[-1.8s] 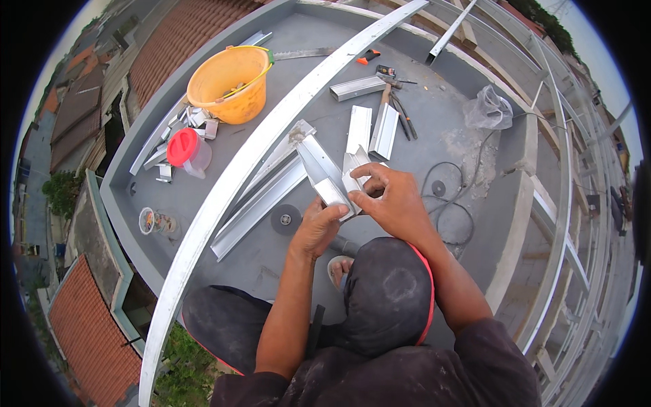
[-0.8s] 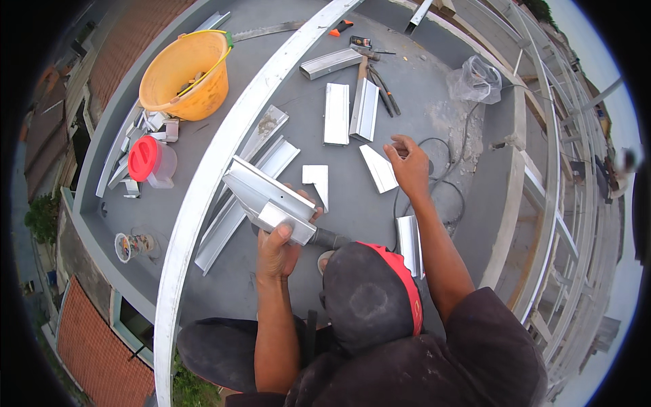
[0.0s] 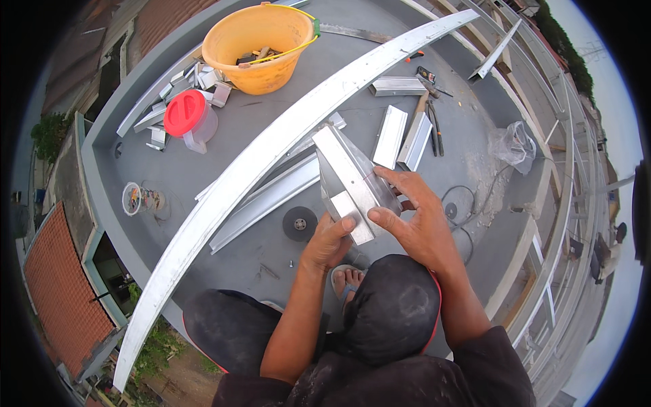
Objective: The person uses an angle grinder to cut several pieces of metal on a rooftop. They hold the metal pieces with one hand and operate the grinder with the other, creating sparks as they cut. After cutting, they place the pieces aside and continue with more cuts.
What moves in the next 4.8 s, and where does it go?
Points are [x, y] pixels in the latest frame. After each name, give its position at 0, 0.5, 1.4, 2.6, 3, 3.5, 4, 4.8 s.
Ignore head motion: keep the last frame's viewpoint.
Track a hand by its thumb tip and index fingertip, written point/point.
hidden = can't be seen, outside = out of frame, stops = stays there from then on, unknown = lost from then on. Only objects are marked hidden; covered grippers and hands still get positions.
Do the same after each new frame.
bundle of cut silver metal channel pieces: [346, 185] [343, 169] hidden hidden hidden hidden hidden hidden
angle-cut silver metal channel piece: [374, 181] [396, 171] hidden hidden hidden hidden hidden hidden
left hand: [349, 219]/[363, 192] [361, 223]/[362, 167] unknown
right hand: [368, 217]/[382, 172] [397, 202]/[401, 158] unknown

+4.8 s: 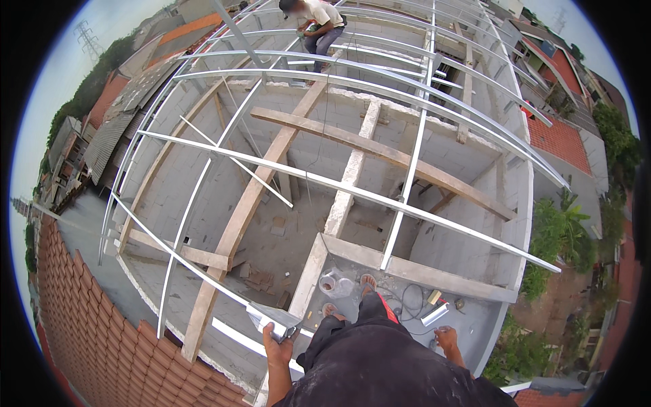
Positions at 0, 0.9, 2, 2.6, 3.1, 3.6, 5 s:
bundle of cut silver metal channel pieces: [275, 322] [311, 260] [311, 211] [308, 155] [294, 146] [276, 150] [284, 130]
left hand: [271, 324]/[277, 314] [311, 258]/[312, 254] [313, 202]/[304, 202] [312, 150]/[308, 157] [297, 138]/[294, 147] [282, 145]/[280, 153] [280, 125]/[283, 132]
right hand: [435, 330]/[437, 329] [432, 332]/[434, 331] [453, 340]/[452, 341] [441, 295]/[443, 300] [451, 200]/[457, 206] [415, 150]/[423, 154] [407, 132]/[412, 139]

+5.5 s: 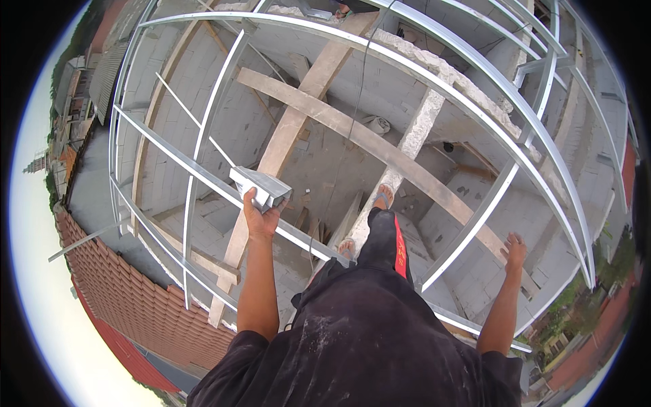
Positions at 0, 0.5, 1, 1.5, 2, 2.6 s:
bundle of cut silver metal channel pieces: [260, 188] [224, 206] [223, 278] [225, 123] [313, 64] [327, 62]
left hand: [254, 189]/[260, 178] [214, 201]/[220, 200] [215, 279]/[219, 272] [228, 122]/[232, 125] [321, 63]/[311, 72] [336, 62]/[319, 75]
right hand: [511, 232]/[514, 232] [620, 202]/[626, 203] unknown

